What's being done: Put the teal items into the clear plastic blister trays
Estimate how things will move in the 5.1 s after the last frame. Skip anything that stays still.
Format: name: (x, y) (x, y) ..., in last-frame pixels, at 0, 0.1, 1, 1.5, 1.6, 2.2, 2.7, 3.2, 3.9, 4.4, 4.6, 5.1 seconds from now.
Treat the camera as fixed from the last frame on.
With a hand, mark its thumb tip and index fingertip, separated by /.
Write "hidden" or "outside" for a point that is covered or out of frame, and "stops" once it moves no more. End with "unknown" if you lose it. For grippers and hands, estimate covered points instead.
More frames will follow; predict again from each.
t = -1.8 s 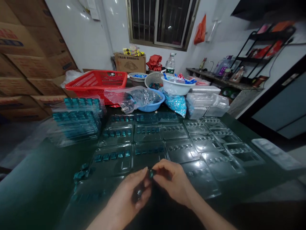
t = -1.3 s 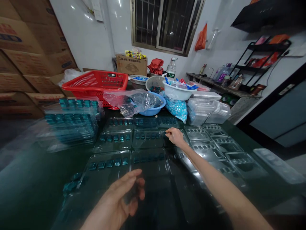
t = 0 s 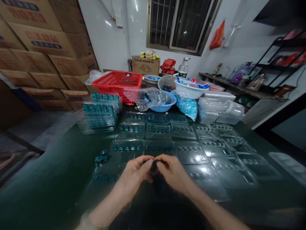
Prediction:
small teal plastic piece: (154, 165) (155, 164) (159, 167) (158, 164) (159, 163) (180, 126) hidden hidden hidden hidden hidden hidden
small teal plastic piece: hidden hidden hidden hidden hidden (147, 159) (150, 154) (151, 164) (157, 169) (158, 165) (158, 170) (162, 169)
left hand: (153, 161)/(156, 160) (154, 162)/(156, 160) (158, 164)/(162, 162) (155, 159)/(155, 163) (155, 158)/(157, 163) (148, 155)/(151, 150) (148, 151)/(150, 147) (150, 158)/(150, 155) (152, 161)/(155, 160) (156, 163)/(155, 167) (158, 164)/(154, 168) (159, 163)/(158, 169)
right hand: (159, 163)/(152, 165) (159, 162)/(153, 165) (159, 165)/(162, 170) (161, 169)/(157, 163) (163, 167)/(159, 162) (179, 125)/(180, 125) (176, 129)/(176, 123) (157, 165)/(155, 158) (160, 171)/(161, 171) (162, 169)/(164, 171) (159, 176)/(160, 174) (162, 175)/(165, 176)

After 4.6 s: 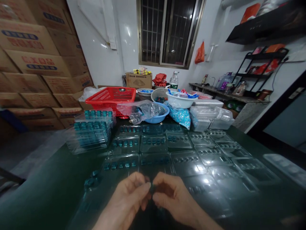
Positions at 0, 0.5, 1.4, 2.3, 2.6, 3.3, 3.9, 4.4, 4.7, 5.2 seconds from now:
small teal plastic piece: (153, 188) (157, 186) (156, 201) (171, 193) (167, 197) (169, 185) (179, 136) hidden hidden hidden
small teal plastic piece: hidden hidden hidden hidden hidden hidden (144, 173) (142, 168) (147, 172) (152, 178)
left hand: (151, 181)/(148, 187) (154, 180)/(152, 187) (156, 209)/(148, 203) (150, 185)/(153, 179) (163, 192)/(163, 196) (166, 177)/(166, 189) (146, 170)/(148, 164) (140, 168)/(145, 157) (145, 173)/(150, 161) (151, 175)/(154, 178)
right hand: (154, 196)/(155, 194) (157, 193)/(161, 195) (158, 205)/(160, 205) (175, 187)/(179, 200) (171, 189)/(176, 200) (172, 190)/(170, 188) (178, 135)/(179, 134) (175, 138)/(174, 132) (153, 177)/(148, 171) (155, 184)/(149, 172)

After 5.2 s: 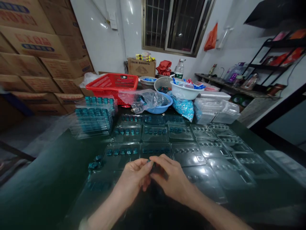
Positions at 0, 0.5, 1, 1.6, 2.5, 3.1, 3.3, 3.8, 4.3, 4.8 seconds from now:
small teal plastic piece: (153, 166) (156, 169) (158, 167) (156, 170) (160, 174) (169, 166) (186, 142) (185, 127) (185, 129) (185, 129)
left hand: (152, 163)/(154, 166) (153, 163)/(153, 175) (153, 171)/(154, 163) (156, 171)/(158, 170) (162, 173)/(162, 174) (162, 166)/(164, 170) (146, 155)/(145, 162) (135, 165)/(135, 155) (137, 165)/(139, 157) (138, 162)/(140, 156)
right hand: (156, 172)/(150, 161) (156, 176)/(152, 166) (160, 173)/(155, 163) (158, 174)/(152, 171) (166, 177)/(163, 172) (173, 167)/(171, 166) (187, 141)/(186, 140) (184, 125)/(184, 124) (184, 128)/(185, 127) (184, 129)/(185, 128)

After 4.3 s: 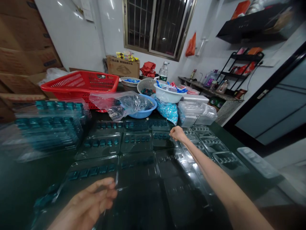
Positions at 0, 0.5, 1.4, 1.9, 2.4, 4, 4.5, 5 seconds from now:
small teal plastic piece: hidden hidden hidden (124, 198) (134, 196) (179, 136) (174, 137) (175, 137)
left hand: (109, 194)/(113, 181) (111, 190)/(115, 180) (118, 195)/(125, 177) (127, 200)/(136, 175) (132, 199)/(135, 188) (128, 190)/(129, 183) unknown
right hand: (169, 133)/(170, 132) (169, 135)/(170, 133) (172, 130)/(172, 126) (131, 200)/(124, 194) (140, 197)/(133, 201) (177, 137)/(177, 136) (174, 136)/(173, 134) (174, 138)/(174, 136)

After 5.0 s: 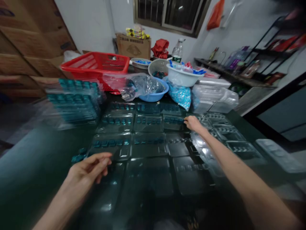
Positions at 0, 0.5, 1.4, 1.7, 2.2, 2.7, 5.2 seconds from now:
small teal plastic piece: hidden (150, 189) (147, 188) (141, 192) (129, 205) (140, 229) hidden
bunch of teal plastic pieces: (79, 156) (79, 156) (79, 156) (79, 156) (79, 156) (79, 156) (57, 176)
right hand: (183, 123)/(183, 121) (174, 145)/(170, 142) (151, 192)/(148, 189) (144, 197)/(139, 193) (135, 215)/(131, 200) outside unknown

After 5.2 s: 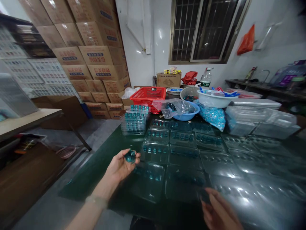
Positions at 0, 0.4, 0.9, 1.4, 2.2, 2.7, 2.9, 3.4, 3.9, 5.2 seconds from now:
small teal plastic piece: hidden (195, 187) (197, 192) (204, 189) (182, 181) (184, 178) (183, 178) (187, 178) (201, 176) (228, 179)
bunch of teal plastic pieces: (131, 156) (173, 183) (182, 198) (183, 193) (178, 180) (179, 180) (179, 178) (180, 173) (171, 169) (186, 186)
left hand: (131, 150)/(135, 152) (186, 183)/(188, 185) (198, 200)/(198, 195) (181, 174)/(194, 184) (179, 170)/(187, 171) (180, 170)/(184, 173) (180, 168)/(183, 171) (186, 170)/(188, 175) (177, 162)/(177, 161) (189, 175)/(191, 174)

